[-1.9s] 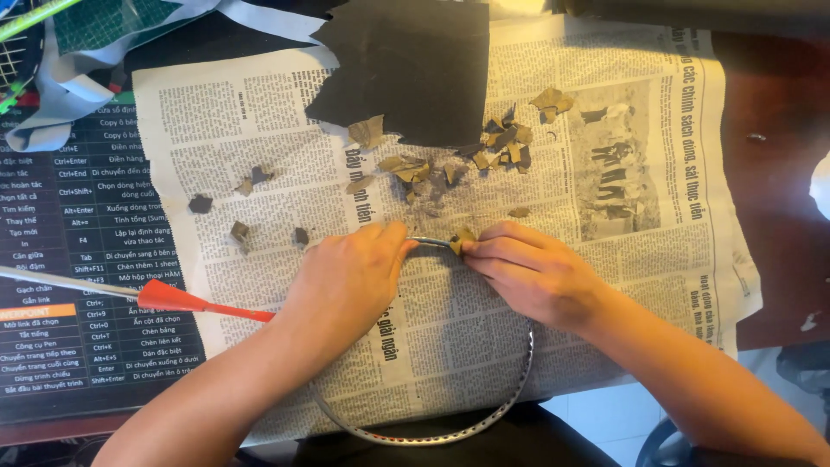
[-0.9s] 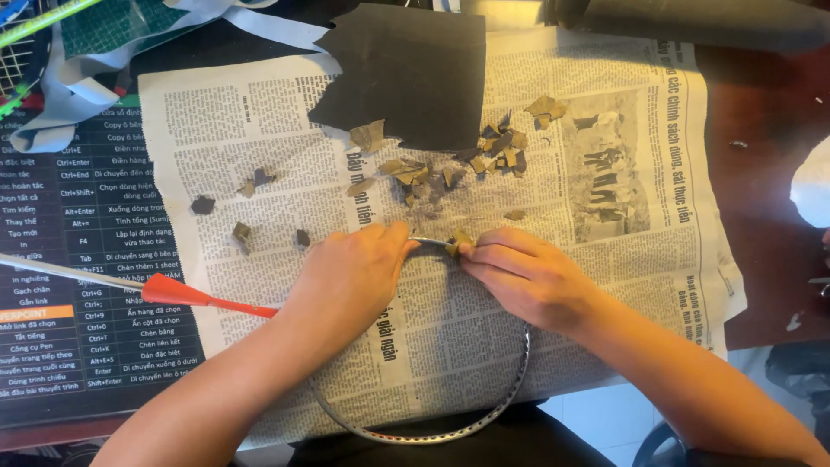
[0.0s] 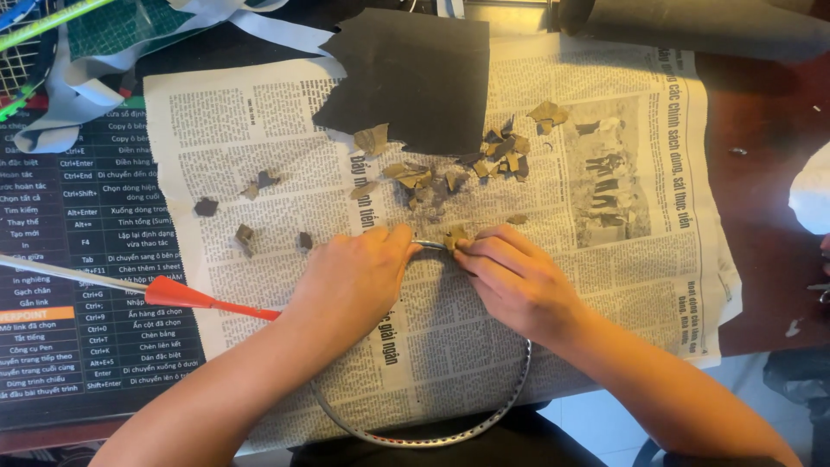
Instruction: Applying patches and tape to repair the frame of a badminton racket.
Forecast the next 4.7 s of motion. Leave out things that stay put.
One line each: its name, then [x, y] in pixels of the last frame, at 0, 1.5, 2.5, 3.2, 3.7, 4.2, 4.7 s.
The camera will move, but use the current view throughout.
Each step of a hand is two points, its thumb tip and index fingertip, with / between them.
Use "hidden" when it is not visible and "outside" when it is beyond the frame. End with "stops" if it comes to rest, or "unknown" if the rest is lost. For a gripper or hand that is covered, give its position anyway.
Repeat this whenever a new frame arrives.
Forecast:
unstrung badminton racket with red cone: [427, 244] [430, 244] [442, 240] [440, 230] [441, 228] [425, 228] [418, 239]
small folded piece of sandpaper: [455, 239] [466, 238] [505, 231] [523, 246] [511, 246] [496, 238] [487, 249]
left hand: [417, 251]/[392, 254] [418, 252]/[396, 254] [431, 248]/[395, 249] [424, 241]/[369, 245] [422, 239]/[371, 242] [395, 241]/[364, 249] [388, 250]/[352, 261]
right hand: [466, 272]/[460, 257] [476, 265]/[478, 248] [533, 243]/[532, 223] [539, 257]/[554, 225] [574, 280]/[543, 251] [508, 257]/[510, 235] [489, 264]/[488, 231]

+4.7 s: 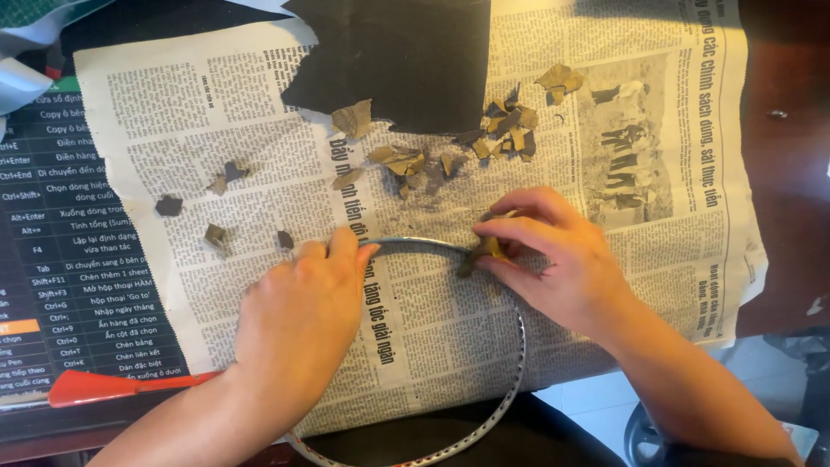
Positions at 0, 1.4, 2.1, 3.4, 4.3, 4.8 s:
small folded piece of sandpaper: [482, 250] [461, 251] stops
left hand: [371, 254]/[332, 268] [339, 264]/[367, 217] [342, 262]/[369, 218] stops
right hand: [485, 266]/[483, 231] [469, 255]/[477, 244] [483, 263]/[492, 250] [483, 259]/[485, 242] stops

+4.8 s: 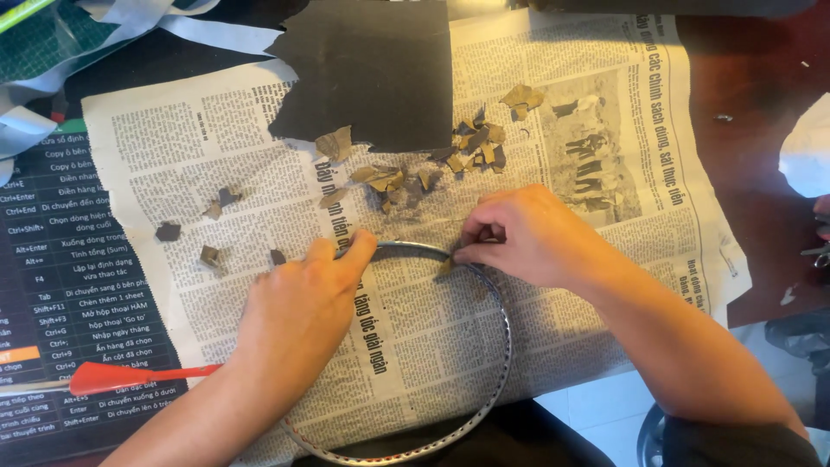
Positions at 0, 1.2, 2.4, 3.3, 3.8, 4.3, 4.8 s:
small folded piece of sandpaper: [450, 262] [430, 251] [430, 252] [431, 251] [423, 257] [444, 260] [458, 265]
right hand: [462, 259]/[467, 247] [439, 252]/[445, 240] [437, 252]/[445, 237] [440, 254]/[447, 238] [435, 255]/[446, 242] [457, 261]/[464, 250] [471, 266]/[478, 255]

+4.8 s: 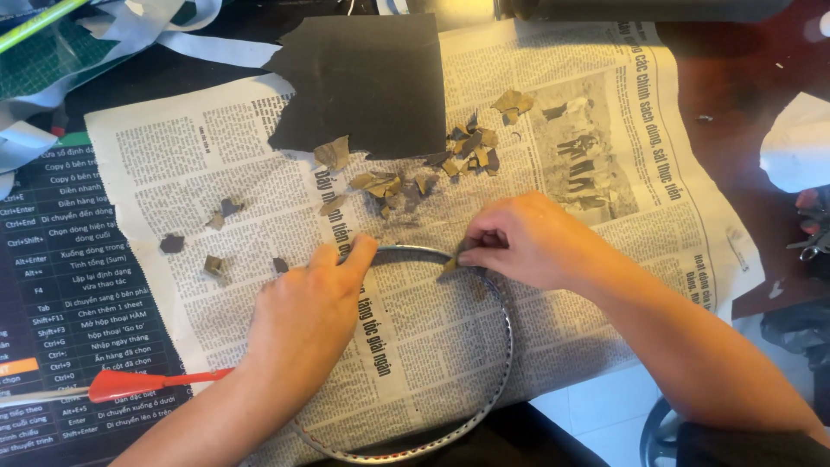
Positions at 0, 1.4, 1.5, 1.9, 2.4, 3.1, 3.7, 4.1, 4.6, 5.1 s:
unstrung badminton racket with red cone: [399, 248] [412, 233] [411, 232] [411, 234] [405, 241] stops
small folded piece of sandpaper: [454, 262] [510, 223] [508, 225] [479, 241] [446, 248] [423, 246] [432, 247] [436, 245] [421, 243] [420, 244]
left hand: [339, 283]/[360, 237] [361, 257]/[347, 244] [364, 256]/[347, 242] [372, 262]/[358, 258] [355, 278]/[373, 250] stops
right hand: [467, 263]/[474, 252] [531, 225]/[521, 210] [527, 227]/[517, 212] [500, 245]/[487, 229] [460, 251]/[460, 238] [436, 248]/[445, 235] [444, 249]/[452, 239] [450, 247]/[450, 237] [432, 243]/[444, 236] [434, 246]/[450, 239]

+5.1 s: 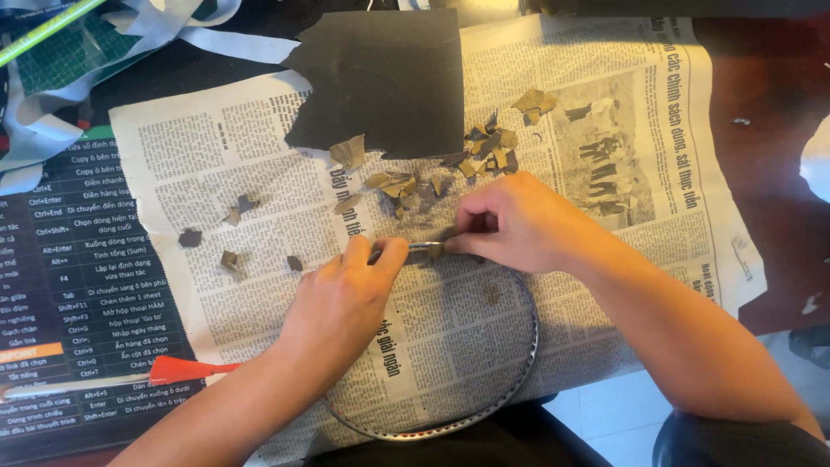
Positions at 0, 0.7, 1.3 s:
small folded piece of sandpaper: [437, 246] [438, 246] [456, 250]
right hand: [452, 250]/[468, 243] [452, 250]/[464, 242] [470, 253]/[476, 246]

